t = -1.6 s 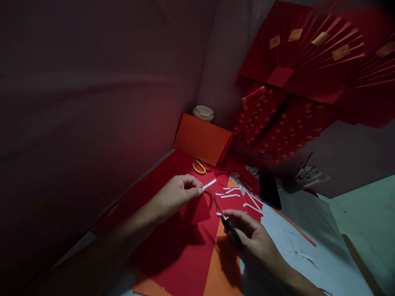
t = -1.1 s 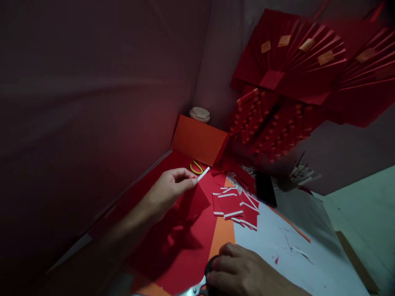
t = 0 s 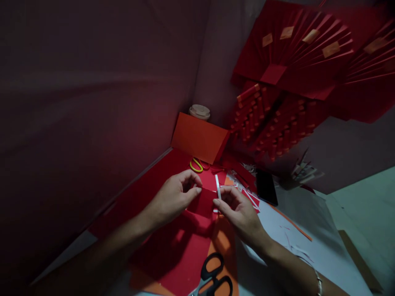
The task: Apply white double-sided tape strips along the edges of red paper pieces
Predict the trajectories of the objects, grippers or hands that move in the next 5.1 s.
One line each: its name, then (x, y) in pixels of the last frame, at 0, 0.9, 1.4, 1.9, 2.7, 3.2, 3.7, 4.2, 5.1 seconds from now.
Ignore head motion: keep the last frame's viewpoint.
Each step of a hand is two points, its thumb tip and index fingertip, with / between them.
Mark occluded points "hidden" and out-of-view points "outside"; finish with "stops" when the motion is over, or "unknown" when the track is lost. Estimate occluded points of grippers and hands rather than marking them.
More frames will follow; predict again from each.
thin roll of white double-sided tape: (218, 189) (214, 191) (213, 193) (214, 212) (205, 216) (209, 215) (209, 215) (210, 220) (210, 226)
small red paper piece: (202, 203) (197, 216) (196, 210) (194, 216) (195, 195) (196, 196) stops
left hand: (202, 189)/(202, 189) (204, 200)/(209, 196) (207, 202)/(208, 202) (207, 199)/(201, 198) (201, 179)/(202, 180) (205, 182)/(207, 186) (205, 183)/(207, 188) (204, 182)/(205, 187) (200, 178)/(202, 182)
right hand: (215, 200)/(216, 198) (211, 205)/(210, 200) (210, 209)/(208, 205) (207, 210)/(204, 197) (210, 205)/(207, 207) (209, 205)/(206, 207) (209, 205)/(206, 207) (209, 205)/(205, 204) (207, 210)/(211, 215)

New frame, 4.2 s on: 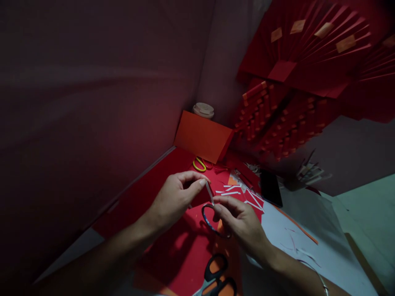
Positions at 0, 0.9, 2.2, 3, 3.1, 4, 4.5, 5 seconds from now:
black-handled scissors: (212, 281) (212, 281) (212, 281) (212, 281) (212, 281) (212, 281) (212, 281) (199, 295)
thin roll of white double-sided tape: (215, 220) (214, 226) (217, 224) (217, 229) (218, 227) (223, 227) (223, 236) (223, 210)
small red paper piece: (201, 197) (200, 199) (201, 198) (200, 221) (199, 221) (198, 216) (197, 216) (195, 211)
left hand: (209, 181)/(209, 186) (205, 177)/(206, 181) (205, 177)/(205, 181) (213, 215)/(209, 208) (213, 216)/(209, 211) (214, 208)/(213, 203) (212, 207)/(206, 203) (206, 198)/(199, 197)
right hand: (213, 205)/(209, 203) (212, 210)/(215, 215) (217, 208)/(219, 212) (215, 221)/(217, 226) (214, 221)/(217, 225) (220, 214)/(221, 216) (221, 214)/(218, 210) (225, 292)/(210, 275)

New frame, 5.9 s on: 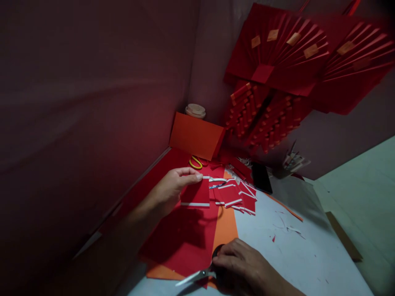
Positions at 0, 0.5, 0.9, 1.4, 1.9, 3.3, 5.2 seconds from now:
black-handled scissors: (209, 273) (232, 236) (221, 219) (221, 220) (221, 220) (223, 220) (199, 258)
thin roll of white double-sided tape: (218, 183) (218, 182) (220, 181) (223, 183) (222, 182) (222, 181) (229, 205)
small red paper piece: (196, 192) (196, 193) (196, 195) (202, 198) (202, 198) (201, 200) (216, 218)
left hand: (205, 177)/(201, 178) (205, 177)/(200, 179) (206, 178)/(201, 181) (212, 183)/(206, 187) (210, 182)/(207, 187) (209, 184)/(207, 189) (226, 198)/(221, 206)
right hand: (224, 282)/(210, 265) (233, 253)/(223, 230) (226, 233)/(213, 215) (223, 230)/(215, 215) (222, 228)/(215, 213) (229, 232)/(216, 215) (231, 214)/(227, 211)

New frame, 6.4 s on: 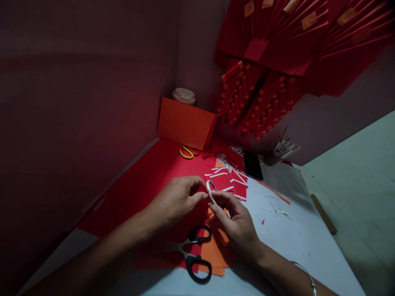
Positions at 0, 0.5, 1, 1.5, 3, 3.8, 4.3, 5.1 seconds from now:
thin roll of white double-sided tape: (212, 194) (211, 197) (211, 202) (214, 195) (211, 222) stops
small red paper piece: (199, 206) (198, 207) (196, 203) (214, 210) (203, 193) stops
left hand: (207, 194)/(210, 195) (208, 196)/(209, 198) (206, 187)/(202, 192) (208, 178)/(209, 185) (205, 179)/(211, 179) (207, 182)/(214, 182) (207, 182)/(215, 185) (205, 181)/(212, 184)
right hand: (213, 206)/(212, 196) (212, 208)/(209, 197) (215, 206)/(208, 206) (221, 200)/(217, 203) (216, 205)/(212, 204) (215, 204)/(209, 202) stops

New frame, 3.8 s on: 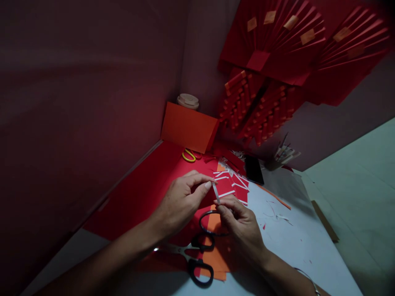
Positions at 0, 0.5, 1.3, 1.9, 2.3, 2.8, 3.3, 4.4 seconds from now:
small red paper piece: (207, 198) (207, 198) (206, 197) (207, 193) (207, 195) (206, 197) (206, 198) (201, 226)
left hand: (212, 185)/(218, 186) (212, 185)/(219, 188) (210, 184)/(216, 188) (207, 180)/(213, 183) (208, 177)/(212, 180) (208, 178)/(213, 180) (210, 178)/(213, 181) (216, 218)/(208, 219)
right hand: (219, 207)/(213, 205) (218, 206)/(212, 205) (218, 207)/(211, 205) (216, 212)/(214, 201) (223, 208)/(217, 210) (220, 210)/(219, 212) (221, 209)/(220, 214) (217, 220)/(218, 225)

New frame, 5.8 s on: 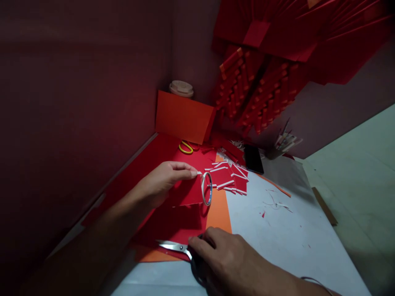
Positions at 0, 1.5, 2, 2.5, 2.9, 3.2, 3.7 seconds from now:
black-handled scissors: (189, 251) (208, 202) (208, 201) (216, 201) (197, 228) stops
thin roll of white double-sided tape: (207, 189) (201, 172) (202, 171) (201, 171) (192, 162) (206, 189) (232, 188)
small red paper piece: (188, 192) (187, 189) (185, 190) (183, 191) (179, 178) (188, 204) (183, 198)
left hand: (200, 174)/(197, 175) (197, 170)/(194, 172) (196, 171)/(194, 172) (194, 170)/(196, 168) (185, 158)/(187, 159) (202, 185)/(203, 186) (192, 186)/(188, 191)
right hand: (208, 266)/(190, 249) (208, 208)/(201, 196) (216, 213)/(203, 201) (234, 209)/(207, 205) (213, 240)/(199, 232) (231, 202)/(222, 176) (235, 176)/(230, 175)

